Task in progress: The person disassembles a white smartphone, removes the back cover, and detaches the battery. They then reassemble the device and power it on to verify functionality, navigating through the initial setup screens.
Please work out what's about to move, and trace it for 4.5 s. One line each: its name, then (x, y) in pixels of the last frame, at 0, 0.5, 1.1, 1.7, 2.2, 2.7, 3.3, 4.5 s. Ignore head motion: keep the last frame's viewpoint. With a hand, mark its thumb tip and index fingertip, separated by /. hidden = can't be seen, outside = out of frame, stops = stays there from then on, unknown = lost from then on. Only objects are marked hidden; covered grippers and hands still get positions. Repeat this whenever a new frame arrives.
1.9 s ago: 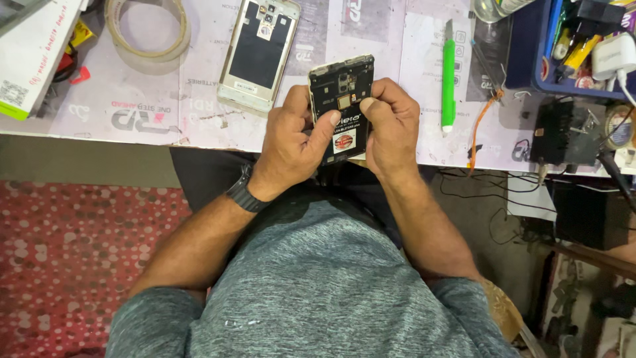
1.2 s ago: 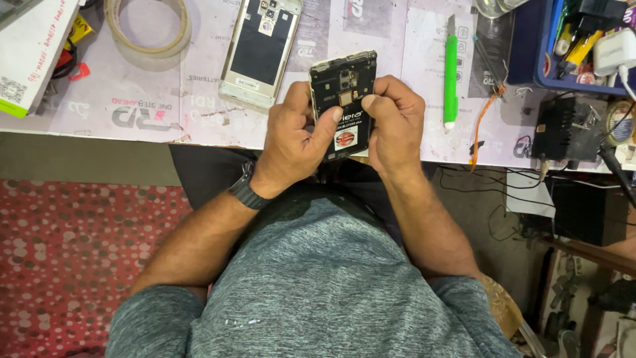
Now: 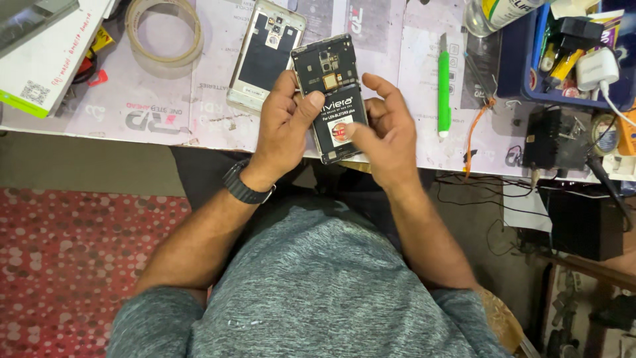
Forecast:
white Lenovo smartphone: (332, 98) (350, 84) (356, 76) (360, 91) (362, 92) (360, 91) stops
left hand: (319, 93)/(325, 78) (339, 102)/(343, 80) (350, 73)/(349, 38) (355, 75)/(379, 56) (358, 75)/(369, 42) (360, 79)/(362, 36) (363, 84)/(358, 35) (362, 82)/(356, 36)
right hand: (349, 126)/(365, 79) (347, 144)/(370, 82) (353, 118)/(360, 85) (377, 87)/(374, 89) (374, 89)/(374, 89) (375, 91)/(376, 91) (378, 93)/(381, 92) (384, 88)/(384, 86)

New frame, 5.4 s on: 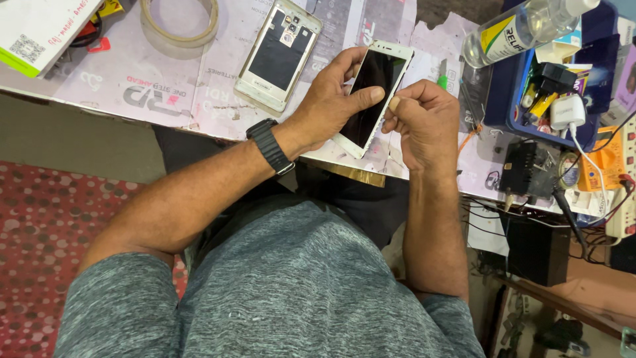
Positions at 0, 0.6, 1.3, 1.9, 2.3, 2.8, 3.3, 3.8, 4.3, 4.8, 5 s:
white Lenovo smartphone: (373, 98) (372, 99) (372, 99) (373, 99) (371, 89) (398, 73) (396, 72) (405, 68) (406, 69) (406, 75) (403, 78)
phone back cover: (279, 57) (279, 57) (279, 57) (279, 57) (279, 57) (279, 57) (279, 57) (279, 57) (271, 46) (276, 36) (276, 36)
left hand: (381, 93)/(378, 56) (379, 94)/(377, 56) (378, 93)/(375, 56) (380, 92)/(374, 54) (358, 82)/(357, 39) (362, 86)/(375, 62) (361, 85)/(372, 61) (339, 97)/(336, 47) (272, 89)/(236, 16) (301, 95)/(293, 51) (333, 104)/(345, 77)
right hand: (397, 100)/(397, 100) (395, 100)/(397, 101) (396, 100)/(396, 100) (396, 100)/(396, 99) (374, 120)/(380, 100) (391, 118)/(393, 96) (389, 122)/(395, 90) (391, 119)/(400, 92) (393, 120)/(399, 95) (395, 124)/(401, 97) (393, 125)/(399, 97)

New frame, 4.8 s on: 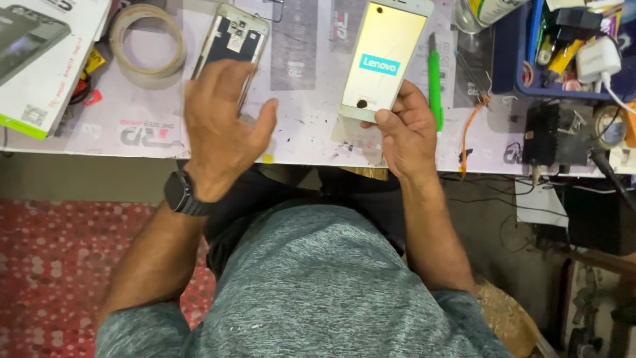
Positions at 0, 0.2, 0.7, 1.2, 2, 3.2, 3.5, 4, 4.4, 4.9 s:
white Lenovo smartphone: (384, 58) (381, 62) (360, 67) (361, 69) (361, 70) stops
left hand: (273, 104)/(251, 66) (306, 107)/(310, 79) (330, 95)/(332, 59) (329, 97)/(334, 64) stops
right hand: (380, 112)/(385, 82) (378, 114)/(382, 81) (366, 119)/(368, 81) (365, 127)/(366, 86) (364, 127)/(366, 87) (365, 128)/(366, 87) (365, 129)/(365, 87) stops

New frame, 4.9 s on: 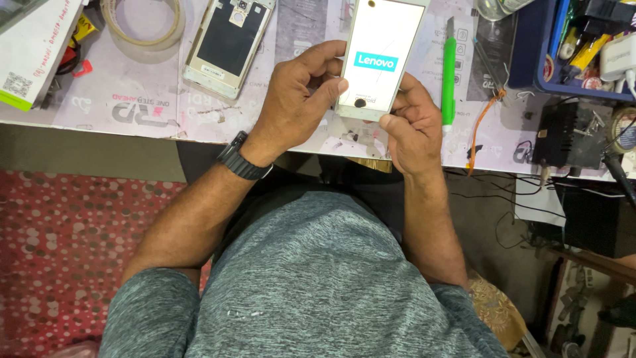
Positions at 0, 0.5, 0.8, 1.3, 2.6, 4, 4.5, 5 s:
white Lenovo smartphone: (381, 55) (382, 55) (382, 54) (383, 51) (352, 60) stops
left hand: (345, 83)/(351, 45) (347, 83)/(352, 46) (347, 84)/(353, 46) (345, 83)/(352, 38) (326, 79)/(357, 65) (326, 75)/(359, 63) (316, 62)/(357, 60) (314, 63)/(356, 65)
right hand: (383, 120)/(386, 70) (382, 117)/(388, 70) (382, 117)/(388, 71) (383, 116)/(387, 73) (368, 98)/(377, 63) (369, 102)/(375, 70) stops

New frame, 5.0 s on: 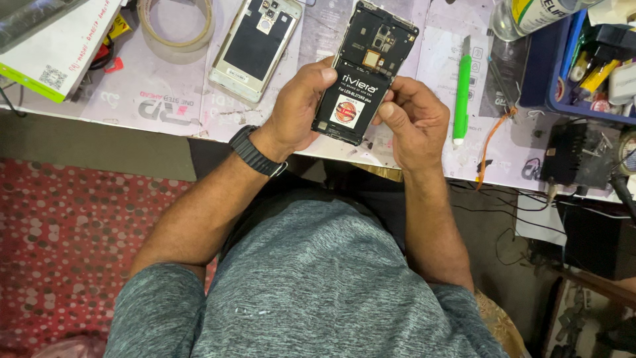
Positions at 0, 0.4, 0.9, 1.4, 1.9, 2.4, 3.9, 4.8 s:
left hand: (332, 69)/(372, 74) (329, 68)/(368, 72) (328, 66)/(366, 69) (365, 100)/(376, 81) (358, 114)/(371, 83) (345, 99)/(373, 74) (322, 53)/(371, 76) (362, 93)/(358, 20)
right hand: (383, 108)/(385, 82) (383, 109)/(384, 81) (377, 112)/(385, 80) (372, 111)/(385, 83) (384, 105)/(388, 86) (385, 105)/(386, 87) (388, 101)/(384, 84) (338, 133)/(377, 81)

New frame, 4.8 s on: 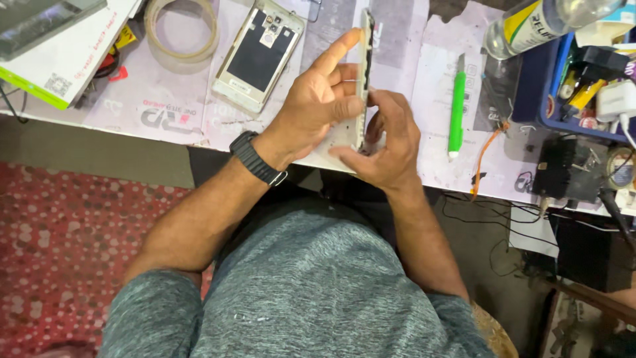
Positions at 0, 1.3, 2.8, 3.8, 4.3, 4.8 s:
white Lenovo smartphone: (364, 80) (392, 63) stops
left hand: (358, 105)/(355, 36) (357, 95)/(359, 55) stops
right hand: (335, 144)/(373, 94) (406, 118)/(386, 84) (396, 116)/(387, 84) stops

